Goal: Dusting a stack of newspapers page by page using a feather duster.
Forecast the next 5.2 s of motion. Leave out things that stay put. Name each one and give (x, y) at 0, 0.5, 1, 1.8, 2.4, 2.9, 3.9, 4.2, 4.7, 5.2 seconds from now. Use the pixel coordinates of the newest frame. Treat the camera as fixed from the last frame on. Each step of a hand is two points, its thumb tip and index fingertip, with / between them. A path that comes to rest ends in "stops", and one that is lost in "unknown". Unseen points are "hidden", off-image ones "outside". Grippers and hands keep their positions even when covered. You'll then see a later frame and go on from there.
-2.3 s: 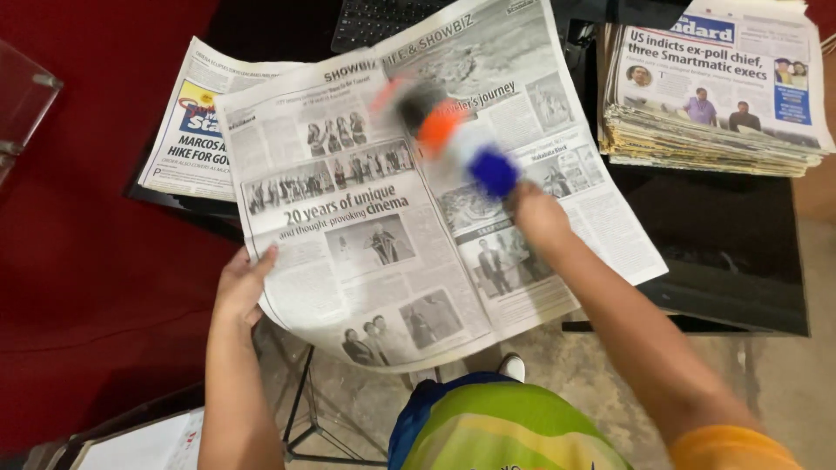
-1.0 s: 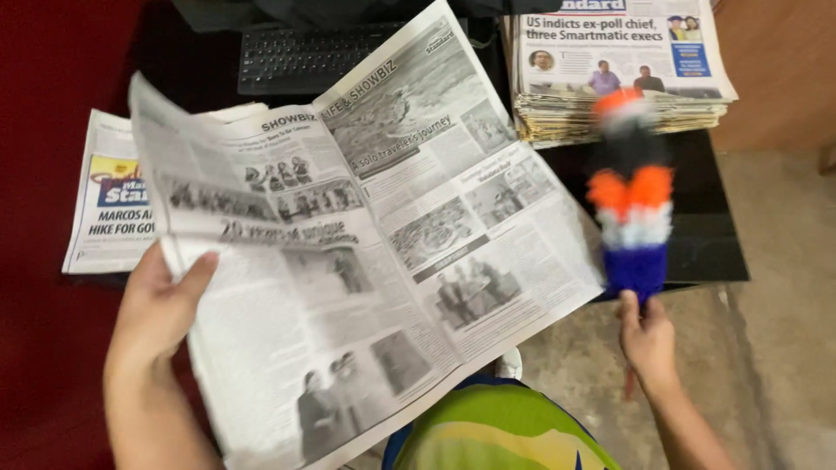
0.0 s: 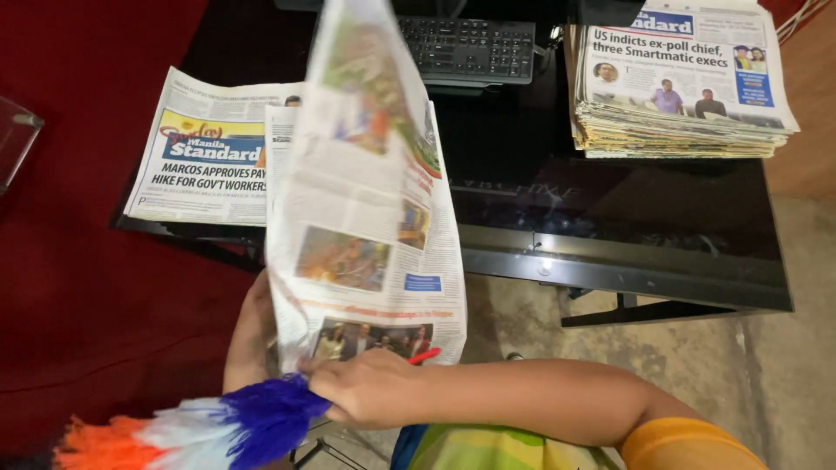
multicolored feather duster: (189, 431) (259, 330) (414, 231) (473, 131) (561, 157) (494, 201) (584, 201) (549, 106) (529, 111) (385, 295)
newspaper with 'Congratulations Caloy' headline: (366, 215) (360, 256) (367, 259) (365, 248) (379, 205) (367, 210) (233, 142) (249, 139) stops
newspaper with 'US indicts ex-poll chief' headline: (683, 65) (683, 65) (683, 65) (683, 65) (683, 65) (683, 65) (683, 65) (683, 65) (686, 70) (541, 201)
left hand: (282, 279)/(293, 264) (261, 269)/(298, 267) (295, 282)/(294, 277) (289, 327)/(299, 302) (382, 221)/(386, 195) (379, 285)/(398, 257) (184, 197)/(173, 189) (140, 221)/(99, 222) (290, 285)/(280, 275) (353, 267)/(354, 271)
right hand: (330, 404)/(331, 385) (387, 338)/(396, 341) (488, 220)/(503, 223) (521, 186)/(533, 196) (584, 232)/(579, 254) (554, 259)/(566, 265) (631, 265)/(646, 261) (631, 146)/(636, 128) (613, 115)/(618, 106) (478, 263)/(473, 256)

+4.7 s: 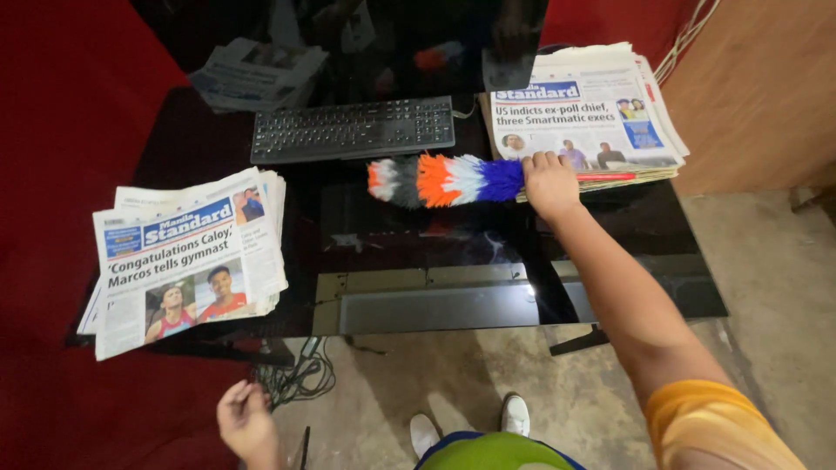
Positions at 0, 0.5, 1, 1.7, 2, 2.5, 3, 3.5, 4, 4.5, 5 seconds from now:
multicolored feather duster: (455, 180) (349, 387) (430, 327) (459, 285) (469, 282) (465, 287) (463, 288) (437, 324) (456, 282) (642, 230) (417, 315)
newspaper with 'US indicts ex-poll chief' headline: (579, 124) (481, 262) (469, 277) (440, 271) (439, 269) (439, 275) (438, 276) (443, 278) (413, 290) (384, 210) (439, 252)
left hand: (255, 393)/(242, 384) (316, 361)/(319, 362) (395, 336)/(397, 330) (382, 328)/(356, 306) (382, 307)/(353, 292) (383, 316)/(352, 295) (381, 317)/(365, 289) (370, 321)/(364, 314) (378, 365)/(372, 361) (239, 275)/(251, 248) (348, 249)/(358, 251)
right hand: (527, 173)/(530, 164) (434, 334)/(429, 327) (516, 364)/(510, 350) (531, 344)/(528, 330) (524, 348)/(522, 338) (521, 355)/(518, 343) (520, 356)/(516, 344) (516, 386)/(508, 368) (531, 357)/(520, 341) (608, 356)/(620, 340) (522, 344)/(522, 335)

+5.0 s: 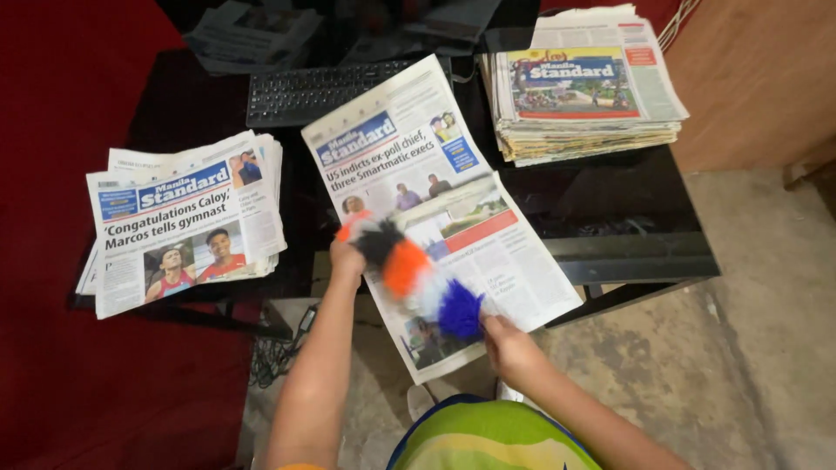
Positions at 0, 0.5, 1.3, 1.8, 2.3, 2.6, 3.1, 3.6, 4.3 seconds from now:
multicolored feather duster: (414, 277) (443, 260) (531, 218) (545, 232) (519, 224) (523, 204) (458, 150) (527, 88) (373, 213)
newspaper with 'US indicts ex-poll chief' headline: (438, 219) (437, 217) (423, 216) (418, 224) (397, 241) (388, 245) (387, 265) (393, 255) (382, 217)
left hand: (347, 213)/(357, 217) (369, 227)/(362, 232) (370, 237)/(349, 224) (427, 278)/(419, 248) (512, 341)/(494, 319) (453, 317)/(447, 309) (353, 376)/(341, 356) (203, 451)/(198, 419) (234, 357)/(242, 353)
right hand: (516, 305)/(516, 296) (535, 299)/(533, 294) (555, 303)/(563, 303) (544, 322)/(553, 329) (513, 328)/(518, 332) (526, 279)/(511, 288) (461, 204)/(463, 225) (507, 182)/(502, 171) (474, 231)/(480, 227)

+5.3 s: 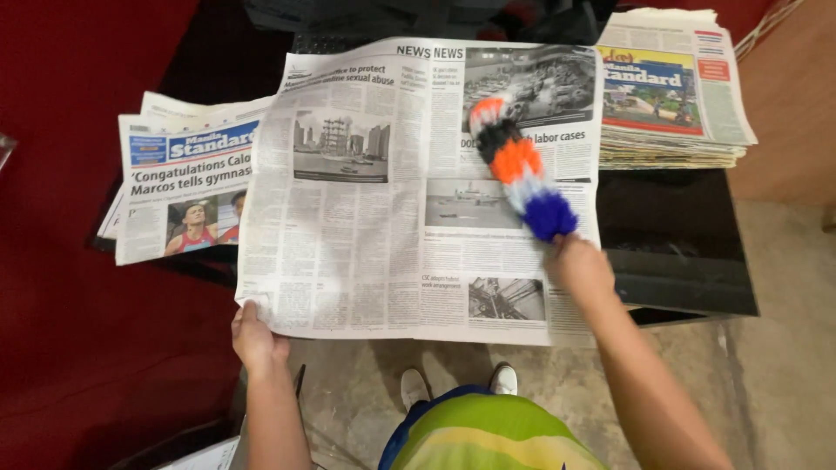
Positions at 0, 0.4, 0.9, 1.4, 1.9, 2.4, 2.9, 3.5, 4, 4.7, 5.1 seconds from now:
multicolored feather duster: (522, 172) (554, 192) (634, 233) (605, 231) (683, 231) (621, 228) (616, 230) (613, 223) (621, 219) (643, 218) (681, 234)
newspaper with 'US indicts ex-poll chief' headline: (425, 193) (422, 190) (415, 187) (412, 186) (416, 187) (413, 184) (412, 186) (405, 184) (402, 185) (409, 193) (419, 209)
left hand: (245, 302)/(249, 299) (246, 295)/(238, 299) (482, 324)/(478, 319) (552, 344)/(552, 325) (536, 318)/(533, 314) (553, 307)/(541, 314) (549, 318)/(543, 314) (541, 333)/(537, 314) (545, 335)/(541, 315) (499, 274)/(499, 265) (303, 274)/(292, 258)
right hand: (552, 250)/(559, 259) (585, 275)/(597, 283) (593, 323)/(599, 333) (564, 317)/(569, 322) (580, 304)/(592, 319) (553, 311)/(566, 310) (551, 314)/(568, 316) (551, 315)/(568, 324) (550, 312)/(564, 323) (575, 303)/(579, 319) (595, 309)/(598, 324)

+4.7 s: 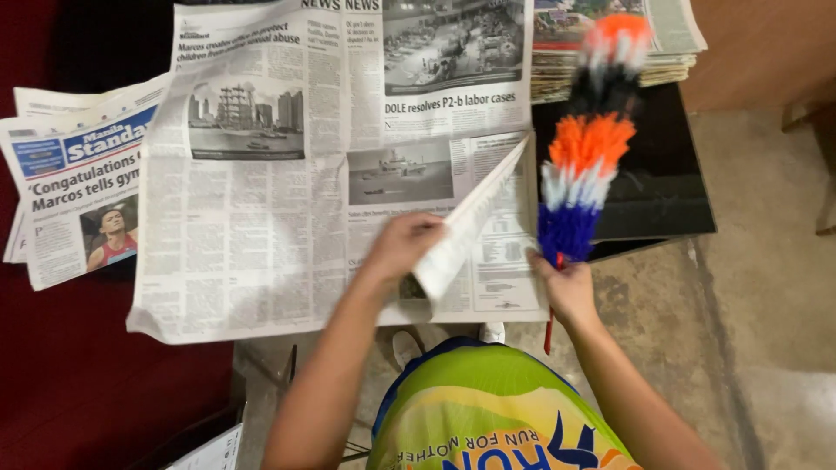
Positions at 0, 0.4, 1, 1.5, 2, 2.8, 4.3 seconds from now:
multicolored feather duster: (585, 157) (624, 168) (619, 151) (455, 67) (545, 61) (509, 62) (635, 70)
newspaper with 'US indicts ex-poll chief' headline: (344, 163) (356, 179) (365, 192) (329, 214) (352, 203) (350, 202) (358, 199)
left hand: (446, 235)/(448, 225) (240, 265)/(226, 250) (189, 323)/(186, 308) (384, 263)/(385, 257) (442, 221)/(440, 227) (443, 223)/(442, 217) (390, 211)/(383, 202)
right hand: (530, 252)/(535, 268) (550, 256)/(555, 270) (586, 251)/(600, 257) (411, 226)/(428, 240) (459, 228)/(470, 236) (459, 241)/(472, 242) (546, 208)/(556, 232)

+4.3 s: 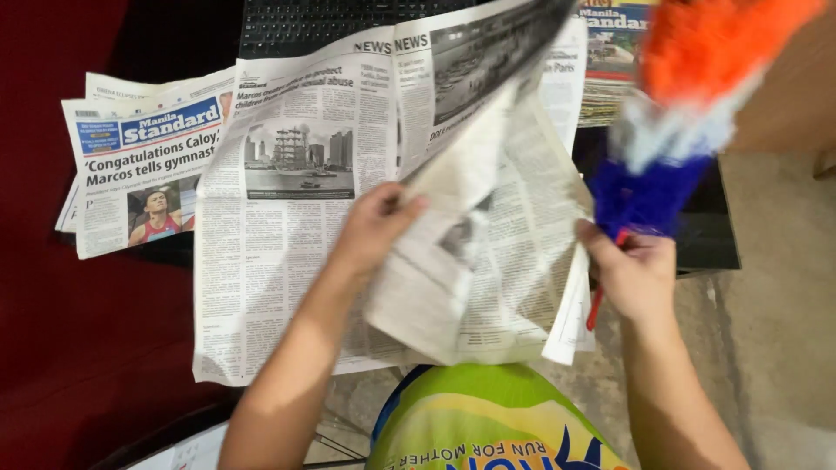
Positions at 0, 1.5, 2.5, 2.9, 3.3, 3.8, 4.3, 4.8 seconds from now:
multicolored feather duster: (686, 98) (421, 126) (575, 201) (590, 202) (617, 114) (615, 109) (707, 101) (506, 177)
left hand: (429, 209)/(422, 200) (231, 247)/(230, 250) (206, 216)/(183, 212) (448, 302)/(442, 283) (523, 314)/(509, 317) (487, 308)/(479, 301) (425, 278)/(411, 276) (179, 287)/(184, 281)
right hand: (580, 223)/(588, 247) (478, 214)/(480, 209) (582, 292)/(590, 299) (563, 303)/(577, 309) (545, 247)/(557, 248) (555, 239)/(563, 250) (658, 221)/(630, 246) (552, 251)/(561, 255)

